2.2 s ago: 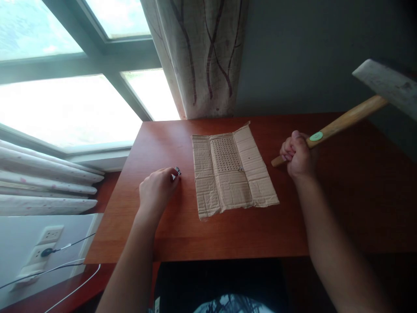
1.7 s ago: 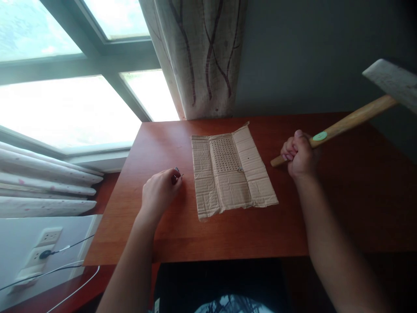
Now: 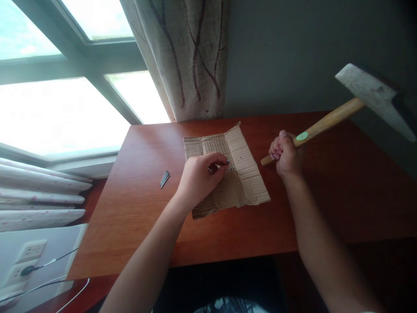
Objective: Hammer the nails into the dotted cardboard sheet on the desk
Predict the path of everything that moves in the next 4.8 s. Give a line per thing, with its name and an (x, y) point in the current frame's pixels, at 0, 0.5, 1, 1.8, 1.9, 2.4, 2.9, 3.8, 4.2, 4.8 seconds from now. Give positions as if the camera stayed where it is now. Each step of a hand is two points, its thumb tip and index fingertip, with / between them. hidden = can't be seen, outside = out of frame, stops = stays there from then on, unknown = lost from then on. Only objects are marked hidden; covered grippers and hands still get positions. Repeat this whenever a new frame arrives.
wooden-handled hammer: (346, 110) (347, 111) (345, 110) (265, 149) (259, 155) (262, 151) (257, 159) (261, 158) (260, 154) (252, 163)
right hand: (282, 130)/(284, 151) (283, 131)/(285, 151) (281, 131)/(284, 152) (291, 176)/(307, 185) (291, 181)/(309, 191) (292, 183)/(314, 193) (289, 188)/(311, 198) (289, 187)/(312, 199) (289, 184)/(310, 196) (282, 188)/(302, 199)

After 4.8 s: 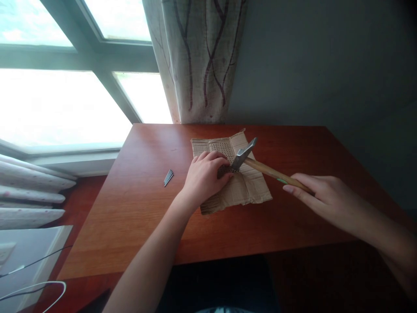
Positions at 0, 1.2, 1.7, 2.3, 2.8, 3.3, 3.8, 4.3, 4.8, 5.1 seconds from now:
wooden-handled hammer: (257, 165) (254, 167) (255, 167) (293, 139) (318, 118) (314, 122) (313, 126) stops
right hand: (284, 188)/(300, 198) (281, 189)/(288, 195) (281, 189)/(289, 195) (291, 167)/(300, 177) (284, 136)/(283, 155) (279, 138)/(278, 156) stops

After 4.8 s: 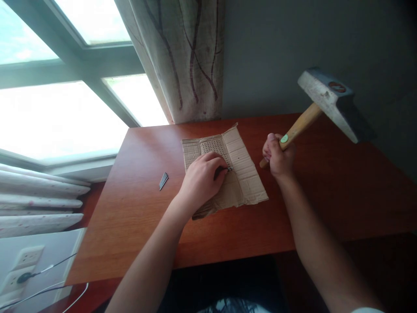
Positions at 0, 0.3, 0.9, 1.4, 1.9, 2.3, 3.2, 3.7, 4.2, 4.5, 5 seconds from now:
wooden-handled hammer: (309, 115) (309, 115) (308, 114) (297, 119) (309, 114) (315, 113) stops
steel nail: hidden hidden hidden hidden hidden (163, 181) (189, 170) (220, 165) (220, 166) (222, 167) (223, 169)
left hand: (223, 170)/(226, 171) (224, 170)/(228, 170) (190, 164)/(194, 159) (162, 185)/(160, 186) (166, 182)/(164, 184) (166, 182)/(163, 184) (189, 177)/(186, 170) (218, 167)/(219, 166) (218, 167)/(219, 167) stops

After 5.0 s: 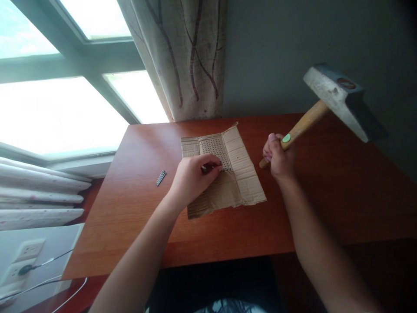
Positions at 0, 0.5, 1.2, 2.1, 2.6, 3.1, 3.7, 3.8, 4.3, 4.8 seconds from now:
wooden-handled hammer: (316, 111) (315, 112) (315, 112) (297, 113) (258, 150) (253, 154) (248, 159) (250, 156) (251, 157) (251, 160)
right hand: (271, 134)/(275, 153) (271, 134)/(275, 153) (271, 134)/(275, 153) (268, 137)/(273, 152) (275, 175)/(293, 183) (275, 182)/(298, 189) (275, 184)/(299, 194) (275, 184)/(300, 193) (273, 186)/(301, 197) (273, 187)/(300, 198)

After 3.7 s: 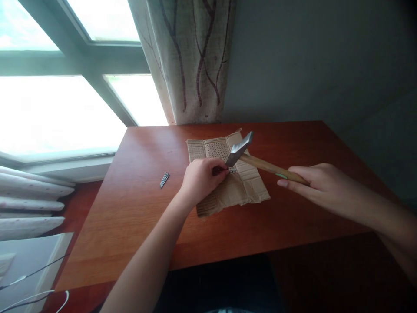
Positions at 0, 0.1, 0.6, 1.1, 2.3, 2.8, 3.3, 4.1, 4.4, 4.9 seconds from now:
wooden-handled hammer: (253, 161) (255, 158) (256, 159) (256, 162) (252, 164) (314, 110) (300, 116) (298, 121) (305, 119) (310, 118)
left hand: (225, 172)/(226, 173) (224, 172)/(226, 173) (224, 173)/(225, 173) (224, 176)/(224, 172) (225, 177)/(223, 172) (224, 176)/(228, 171) (224, 176)/(227, 173) (224, 171)/(227, 173) (222, 170)/(227, 168) (168, 173)/(167, 176)
right hand: (279, 182)/(299, 191) (279, 182)/(299, 191) (278, 184)/(301, 193) (278, 185)/(300, 195) (274, 185)/(293, 194) (282, 138)/(288, 157) (273, 133)/(273, 152) (269, 138)/(271, 156) (273, 137)/(275, 155) (275, 137)/(276, 155)

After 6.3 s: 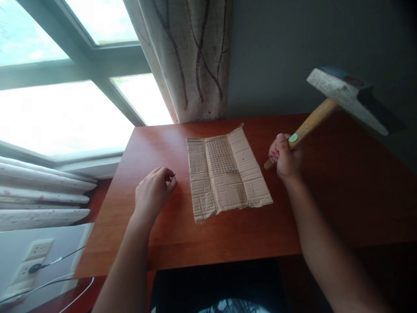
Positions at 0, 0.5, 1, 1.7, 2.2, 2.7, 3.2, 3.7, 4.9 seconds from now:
wooden-handled hammer: (324, 111) (323, 110) (322, 110) (322, 110) (322, 110) (320, 110) (263, 150) (251, 159) (254, 155)
steel nail: (174, 177) (210, 167) (222, 166) (223, 168) stops
left hand: (174, 178)/(173, 180) (210, 173)/(207, 168) (221, 169)/(220, 168) (219, 171)/(221, 170) stops
right hand: (281, 134)/(282, 154) (281, 134)/(283, 154) (280, 134)/(282, 154) (280, 134)/(282, 154) (279, 134)/(282, 153) (279, 134)/(280, 153) (284, 171)/(301, 183) (283, 181)/(310, 194) (286, 183)/(318, 196)

